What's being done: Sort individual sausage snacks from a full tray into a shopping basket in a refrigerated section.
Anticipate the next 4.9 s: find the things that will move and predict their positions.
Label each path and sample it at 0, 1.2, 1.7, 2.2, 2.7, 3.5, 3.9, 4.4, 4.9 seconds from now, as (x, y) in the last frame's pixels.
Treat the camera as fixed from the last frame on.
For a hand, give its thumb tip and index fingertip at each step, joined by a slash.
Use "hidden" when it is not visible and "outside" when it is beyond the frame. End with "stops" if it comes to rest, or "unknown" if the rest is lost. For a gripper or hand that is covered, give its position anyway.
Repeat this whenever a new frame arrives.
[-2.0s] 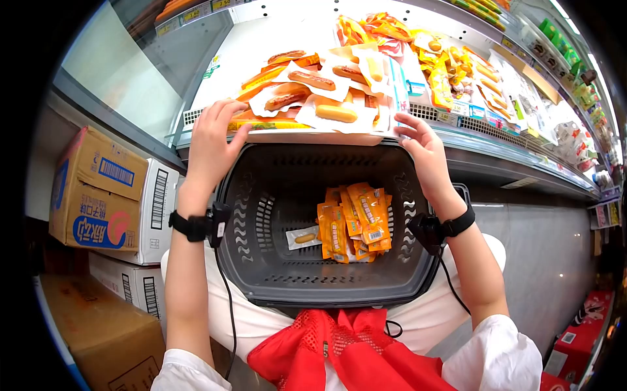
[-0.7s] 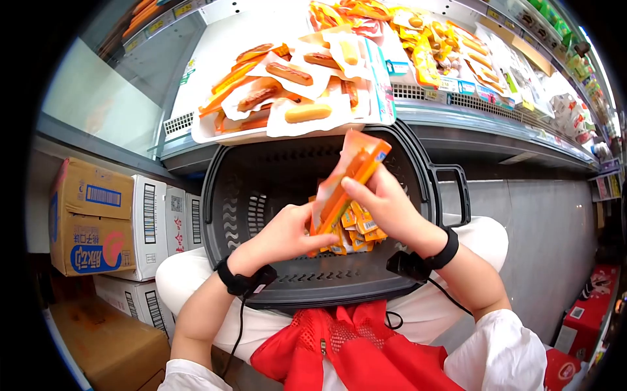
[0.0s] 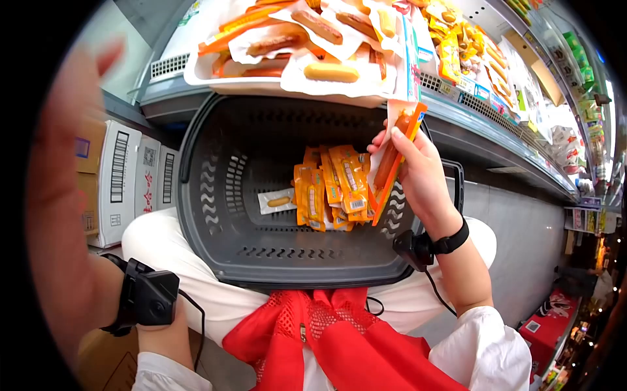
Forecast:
long sausage in orange-yellow wrapper: (394, 161) (384, 166) (379, 164) (389, 160) (381, 161) (387, 169) (375, 174) (332, 177) (316, 162)
right hand: (396, 125)/(384, 121) (383, 134)/(377, 136) (387, 133)/(376, 137) (386, 134)/(378, 128) (386, 134)/(378, 134) (384, 140)/(377, 138) (375, 141)/(368, 142) (328, 187)/(324, 171) (346, 180)/(352, 171)

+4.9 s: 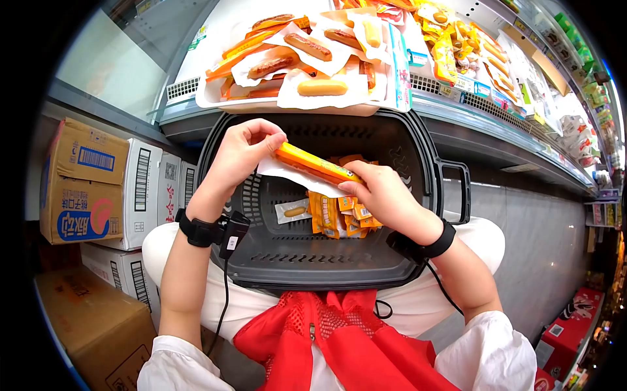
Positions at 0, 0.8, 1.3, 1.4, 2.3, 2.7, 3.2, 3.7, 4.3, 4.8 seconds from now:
long sausage in orange-yellow wrapper: (312, 168) (309, 177) (311, 156) (310, 160) (198, 106) (153, 125) (232, 124) (190, 121) (195, 127) (284, 151)
long sausage in orange-yellow wrapper: (444, 61) (444, 61) (444, 61) (444, 61) (444, 61) (444, 61) (453, 52) (451, 51) (425, 102) (352, 156)
left hand: (281, 134)/(281, 135) (275, 156)/(283, 150) (286, 136)/(283, 108) (288, 140)/(292, 119) (211, 117)/(209, 100) (130, 108)/(135, 103) (207, 110)/(201, 107) (167, 99)/(173, 91) (161, 108)/(179, 90) (290, 146)/(286, 115)
right hand: (340, 184)/(347, 175) (332, 190)/(326, 186) (332, 185)/(333, 174) (330, 184)/(330, 176) (302, 202)/(307, 203) (250, 236)/(261, 231) (439, 55)/(457, 60) (442, 61)/(458, 68) (456, 117)/(431, 109) (360, 189)/(368, 160)

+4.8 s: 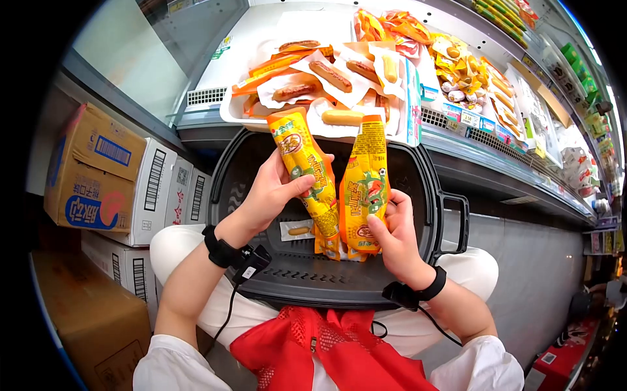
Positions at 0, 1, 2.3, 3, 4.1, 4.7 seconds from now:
long sausage in orange-yellow wrapper: (307, 176) (289, 179) (330, 221) (331, 189) (282, 225) (267, 218)
long sausage in orange-yellow wrapper: (365, 186) (348, 210) (338, 214) (341, 211) (290, 219) (275, 218)
left hand: (313, 172)/(310, 143) (285, 193)/(315, 157) (325, 193)/(350, 197) (333, 202)/(332, 184) (238, 158)/(238, 145) (229, 144)/(231, 133)
right hand: (370, 216)/(379, 190) (372, 208)/(375, 211) (358, 221)/(361, 211) (343, 222)/(340, 201) (284, 208)/(288, 207) (300, 228)/(298, 220)

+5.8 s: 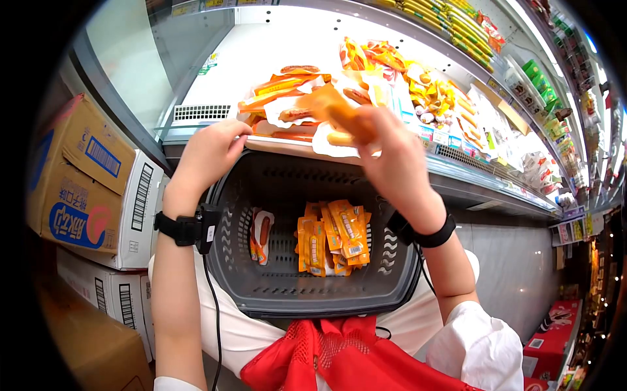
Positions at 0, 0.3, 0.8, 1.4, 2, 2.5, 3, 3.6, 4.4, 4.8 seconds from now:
small sausage in yellow-backed packet: (331, 109) (352, 113) hidden hidden (361, 120) stops
brown sausage in white-orange packet: (331, 99) (331, 99) (320, 90) (329, 102) (345, 237) (352, 220) (357, 200) (340, 220) (335, 210) (325, 217)
left hand: (242, 135)/(246, 129) (245, 139)/(247, 134) (248, 135)/(250, 133) (292, 151)/(295, 117) (331, 211)/(330, 214) (338, 197)/(337, 200) (332, 193)/(335, 200) (334, 215)/(335, 205) (323, 217)/(323, 206) (312, 220)/(311, 208)
right hand: (363, 137)/(362, 114) (380, 126)/(375, 109) (327, 100)/(322, 90) (307, 92)/(337, 72) (348, 235)/(344, 216) (361, 225)/(354, 213) (367, 213)/(367, 199) (351, 228)/(359, 200) (377, 198)/(371, 195) (382, 196)/(374, 195)

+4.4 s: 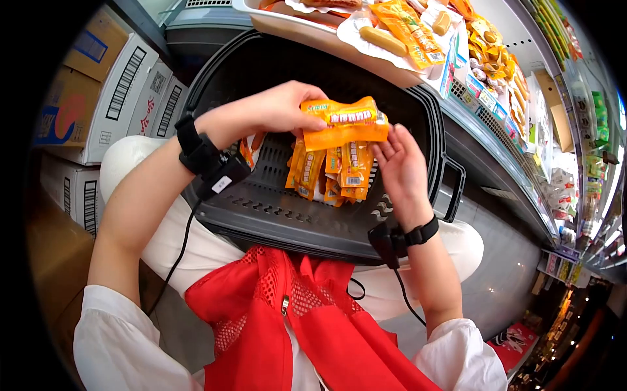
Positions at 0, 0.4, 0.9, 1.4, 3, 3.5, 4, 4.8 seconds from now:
brown sausage in white-orange packet: (344, 122) (327, 129) (331, 131) (373, 136) (384, 140) stops
left hand: (326, 125)/(330, 113) (311, 126)/(315, 113) (311, 124)/(322, 114) (305, 100)/(328, 92) (338, 91)/(354, 82) (337, 91)/(354, 82) (336, 91)/(354, 84) outside
right hand: (402, 127)/(394, 121) (408, 127)/(398, 123) (352, 137)/(367, 115) (376, 147)/(390, 140) unknown

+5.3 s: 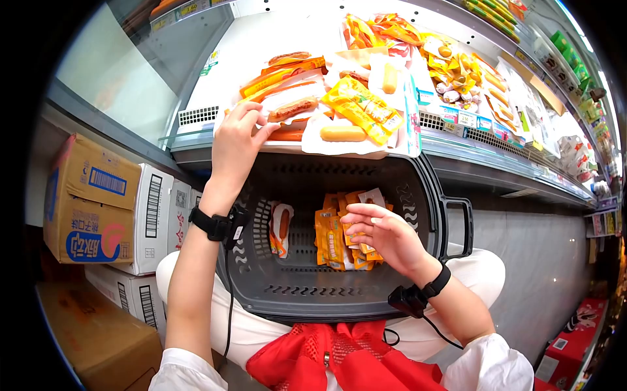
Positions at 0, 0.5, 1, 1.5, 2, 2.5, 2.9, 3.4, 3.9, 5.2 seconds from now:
brown sausage in white-orange packet: (292, 109) (311, 157) (345, 219) (389, 205) (360, 216) hidden hidden hidden hidden hidden
pale yellow sausage in white packet: (389, 78) (389, 78) (389, 78) (389, 78) (389, 78) (389, 78) (394, 79) (355, 19) (395, 203) (457, 179)
pale yellow sausage in white packet: (343, 133) (343, 133) (343, 133) (343, 133) (343, 133) (343, 133) (343, 133) (343, 133) (343, 133) (441, 154)
left hand: (272, 124)/(263, 119) (248, 114)/(259, 127) (321, 194)/(320, 201) (338, 241)/(341, 227) (320, 216)/(328, 196) (367, 91)/(371, 74) (401, 94)/(382, 59) (368, 38)/outside (395, 216)/(390, 185) (347, 146)/(369, 124)
right hand: (374, 217)/(347, 207) (384, 207)/(355, 204) (367, 215)/(356, 213) (374, 210)/(382, 197) (375, 214)/(390, 194) (380, 213)/(393, 197) (389, 217)/(400, 194) (392, 216)/(403, 194) (386, 237)/(376, 200) (461, 177)/(447, 162)

